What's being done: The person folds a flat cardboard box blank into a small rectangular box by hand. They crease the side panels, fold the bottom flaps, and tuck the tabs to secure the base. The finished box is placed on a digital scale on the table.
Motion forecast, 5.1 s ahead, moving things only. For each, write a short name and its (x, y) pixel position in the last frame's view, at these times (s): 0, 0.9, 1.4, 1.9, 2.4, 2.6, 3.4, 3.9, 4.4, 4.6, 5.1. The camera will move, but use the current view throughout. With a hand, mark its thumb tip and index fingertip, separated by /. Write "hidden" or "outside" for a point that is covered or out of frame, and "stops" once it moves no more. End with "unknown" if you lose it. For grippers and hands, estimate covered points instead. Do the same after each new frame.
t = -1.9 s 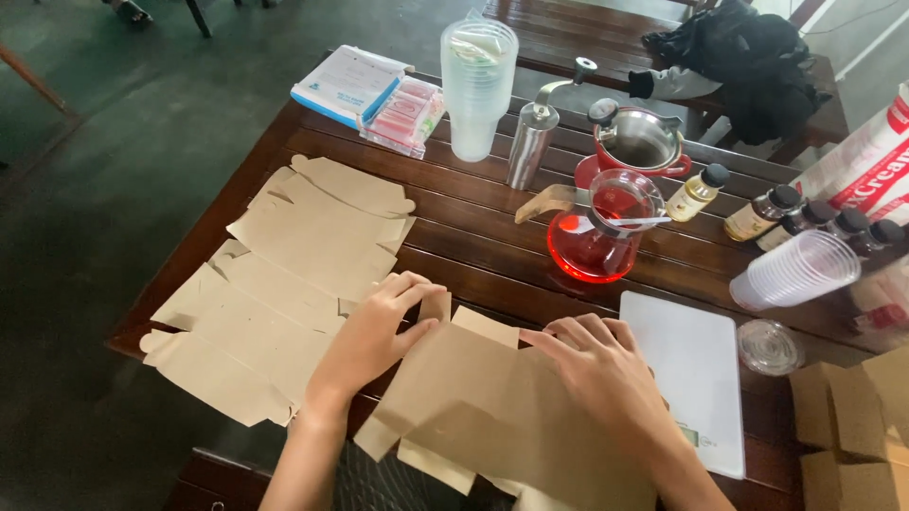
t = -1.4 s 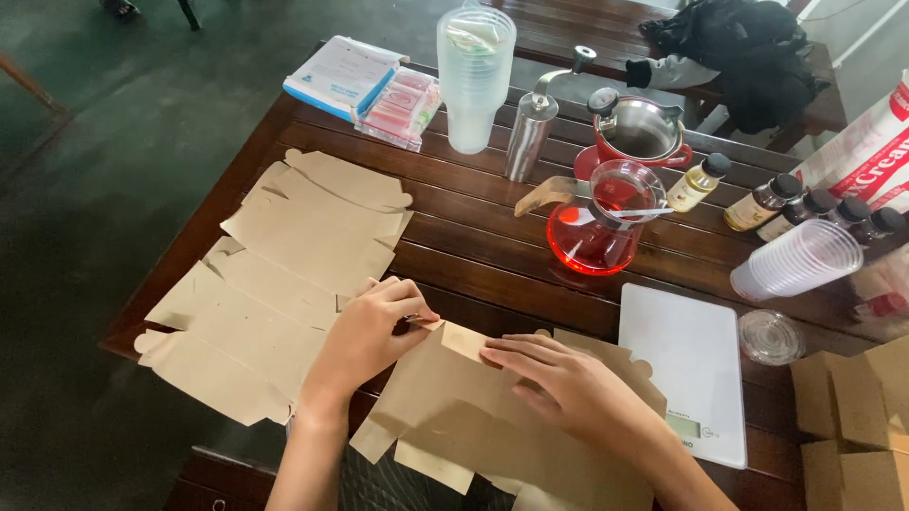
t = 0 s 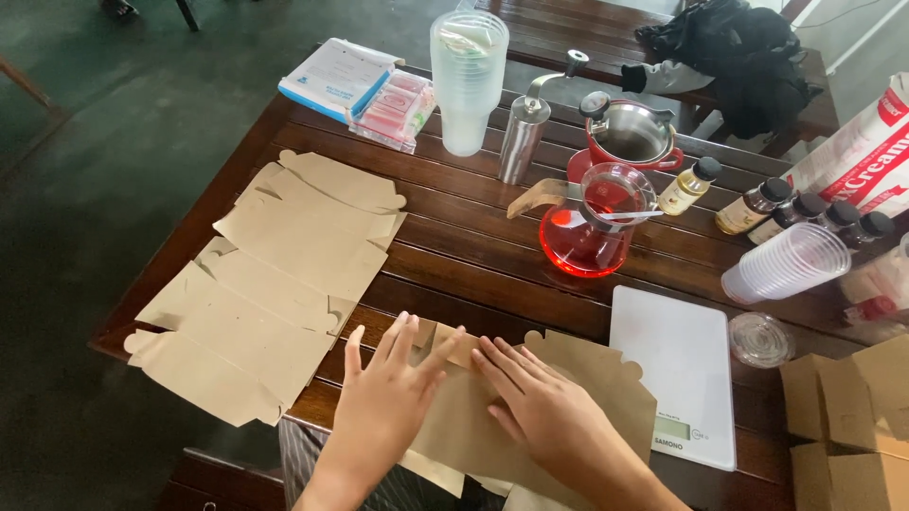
brown cardboard box blank: (490, 419) (484, 418) (492, 416) (487, 408) (469, 396) (470, 391) (465, 391) (467, 394) (473, 391) stops
left hand: (438, 374)/(460, 328) (434, 368)/(436, 327) (437, 367)/(438, 323) (422, 344)/(447, 313) (469, 407)/(462, 379) (472, 416)/(466, 351) (478, 407)/(461, 339) (479, 399)/(464, 338) stops
right hand: (488, 406)/(476, 349) (484, 423)/(479, 353) (534, 367)/(526, 319) (527, 347)/(511, 325) (494, 387)/(476, 351) (491, 386)/(473, 348) (474, 395)/(462, 337) (498, 383)/(489, 344) (518, 358)/(508, 302) (514, 360)/(509, 300) (511, 362)/(510, 367)

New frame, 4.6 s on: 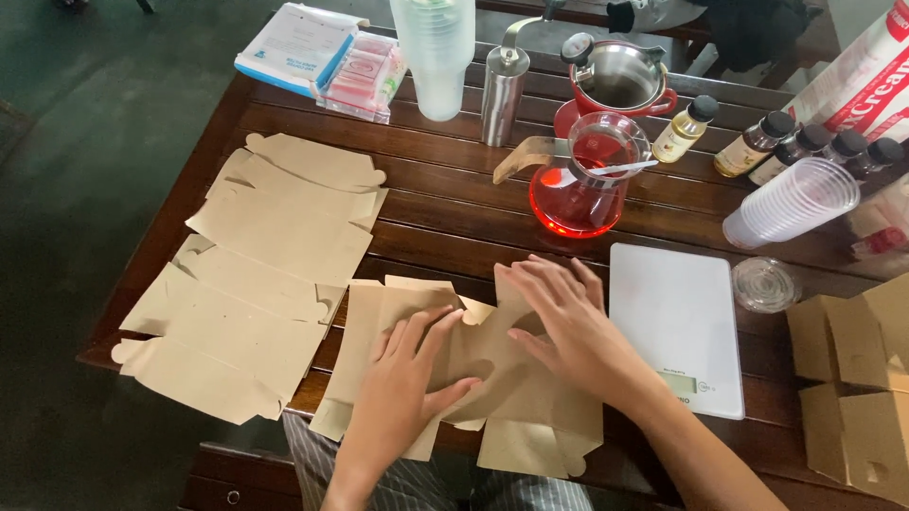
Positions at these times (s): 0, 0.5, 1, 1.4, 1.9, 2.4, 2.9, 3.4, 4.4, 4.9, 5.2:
brown cardboard box blank: (472, 369) (472, 368) (472, 368) (474, 370) (476, 370) (472, 371) (466, 370) (466, 369) (477, 323) (478, 227) (459, 269)
left hand: (483, 378)/(461, 315) (483, 378)/(460, 318) (483, 378)/(461, 317) (482, 378)/(461, 319) (482, 379)/(462, 319) (471, 373)/(456, 318) (466, 362)/(449, 317) (478, 372)/(460, 334) (496, 354)/(505, 321) (554, 290)/(559, 256) (519, 283)/(549, 280)
right hand: (510, 331)/(500, 271) (506, 335)/(506, 340) (512, 351)/(489, 333) (540, 349)/(522, 339) (566, 338)/(571, 349) (571, 311)/(568, 312) (554, 360)/(562, 347) (554, 364)/(564, 344) (595, 283)/(587, 279) (614, 306)/(616, 295) (564, 318)/(578, 272)

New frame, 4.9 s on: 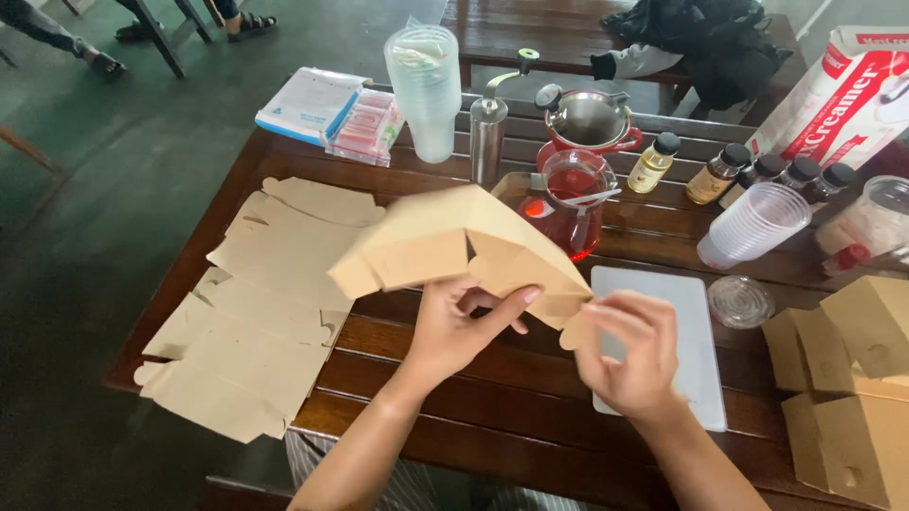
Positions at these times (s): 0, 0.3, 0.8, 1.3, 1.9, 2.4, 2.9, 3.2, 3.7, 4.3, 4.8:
brown cardboard box blank: (462, 248) (447, 287) (458, 290) (459, 293) (459, 290) (459, 285) (459, 280) (465, 289) (469, 273) (497, 306) (504, 310)
left hand: (530, 302)/(533, 271) (501, 298)/(528, 295) (524, 306)/(553, 282) (531, 303)/(534, 263) (529, 318)/(522, 279) (528, 308)/(528, 285) (525, 310)/(524, 294) (520, 317)/(505, 261) (510, 311)/(503, 272) (521, 340)/(520, 327) (531, 361)/(536, 338)
right hand: (588, 318)/(587, 306) (541, 328)/(550, 284) (553, 303)/(553, 299) (562, 291)/(566, 292) (557, 296)/(567, 298) (551, 297)/(562, 304) (546, 307)/(559, 302) (536, 323)/(556, 309) (515, 341)/(545, 302) (549, 320)/(541, 289) (547, 331)/(545, 300)

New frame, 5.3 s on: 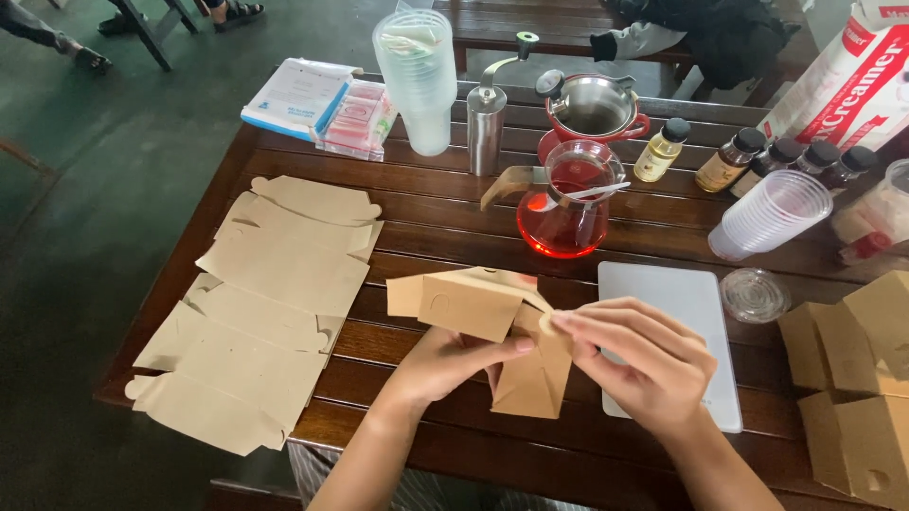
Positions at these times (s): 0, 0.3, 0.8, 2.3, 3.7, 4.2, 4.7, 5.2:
brown cardboard box blank: (497, 324) (493, 321) (486, 313) (459, 317) (477, 299) (474, 338) (486, 343) (485, 348)
left hand: (530, 340)/(537, 287) (522, 338)/(523, 302) (523, 337)/(525, 310) (539, 362)/(533, 303) (547, 401)/(553, 331) (529, 360)/(518, 310) (484, 305)/(495, 279) (517, 334)/(515, 318)
right hand: (567, 325)/(561, 318) (576, 320)/(549, 332) (547, 338)/(534, 332) (544, 338)/(536, 314) (551, 362)/(547, 298) (518, 357)/(530, 289) (516, 357)/(543, 320) (542, 335)/(560, 332)

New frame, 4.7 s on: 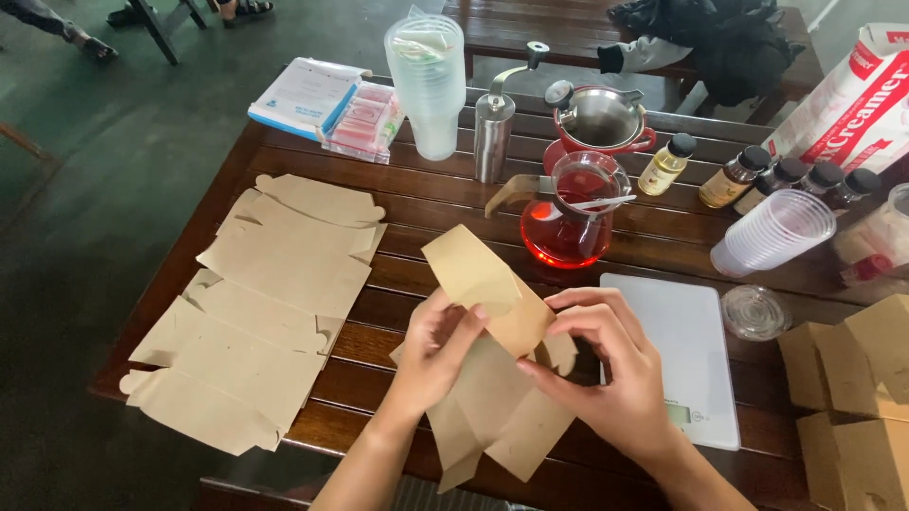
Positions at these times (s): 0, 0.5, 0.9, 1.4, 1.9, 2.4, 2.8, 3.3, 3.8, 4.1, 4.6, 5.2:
brown cardboard box blank: (490, 352) (489, 357) (502, 343) (503, 334) (501, 338) (508, 368) stops
left hand: (490, 314)/(501, 288) (522, 345)/(521, 328) (522, 346)/(524, 332) (521, 342)/(525, 322) (525, 352)/(523, 323) (543, 376)/(551, 361) (536, 355)/(542, 359) (539, 350)/(538, 361) (538, 353)/(542, 357) (534, 354)/(540, 358) (532, 367)/(521, 359) (545, 378)/(535, 369)
right hand: (520, 367)/(548, 332) (546, 347)/(566, 344) (556, 338)/(577, 345) (554, 340)/(574, 345) (560, 360)/(584, 335) (577, 341)/(545, 350) (571, 357)/(551, 362) (583, 320)/(550, 344) (573, 345)/(555, 343) (568, 345)/(548, 344) (562, 362)/(547, 347) (556, 376)/(555, 364)

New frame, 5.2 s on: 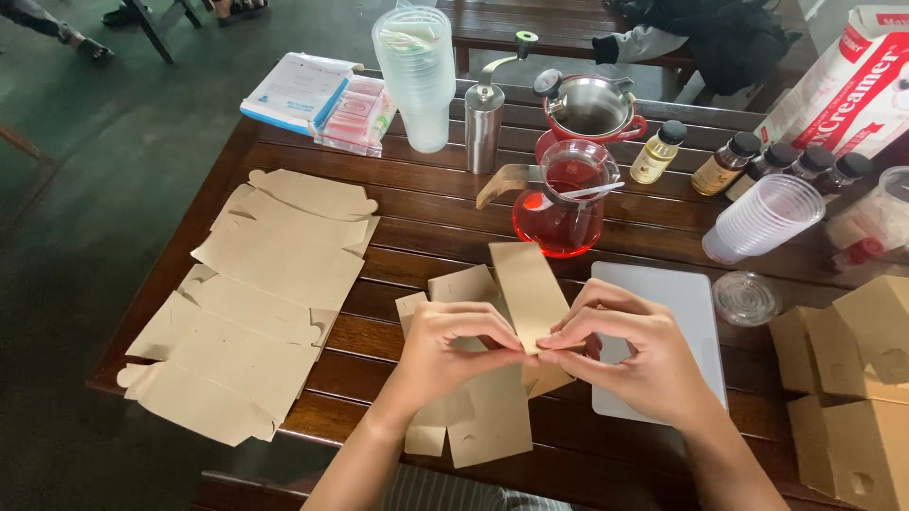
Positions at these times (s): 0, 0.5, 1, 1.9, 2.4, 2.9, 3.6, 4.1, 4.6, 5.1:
brown cardboard box blank: (497, 352) (519, 289) (480, 301) (489, 314) (491, 301) (498, 277) (516, 303) (514, 304) (497, 310) (512, 328)
left hand: (531, 363)/(522, 354) (431, 252)/(411, 224) (415, 268)/(428, 265) (533, 304)/(552, 266) (553, 291)/(543, 280) (552, 317)/(551, 315) (566, 335)/(550, 337) (564, 336)/(548, 336) (562, 338)/(551, 319) (580, 361)/(596, 328)
right hand: (542, 361)/(541, 349) (636, 345)/(650, 339) (554, 339)/(573, 302) (549, 314)/(560, 300) (580, 299)/(580, 297) (567, 321)/(574, 318) (585, 316)/(596, 317) (573, 318)/(584, 315) (568, 324)/(577, 327) (607, 314)/(635, 314)

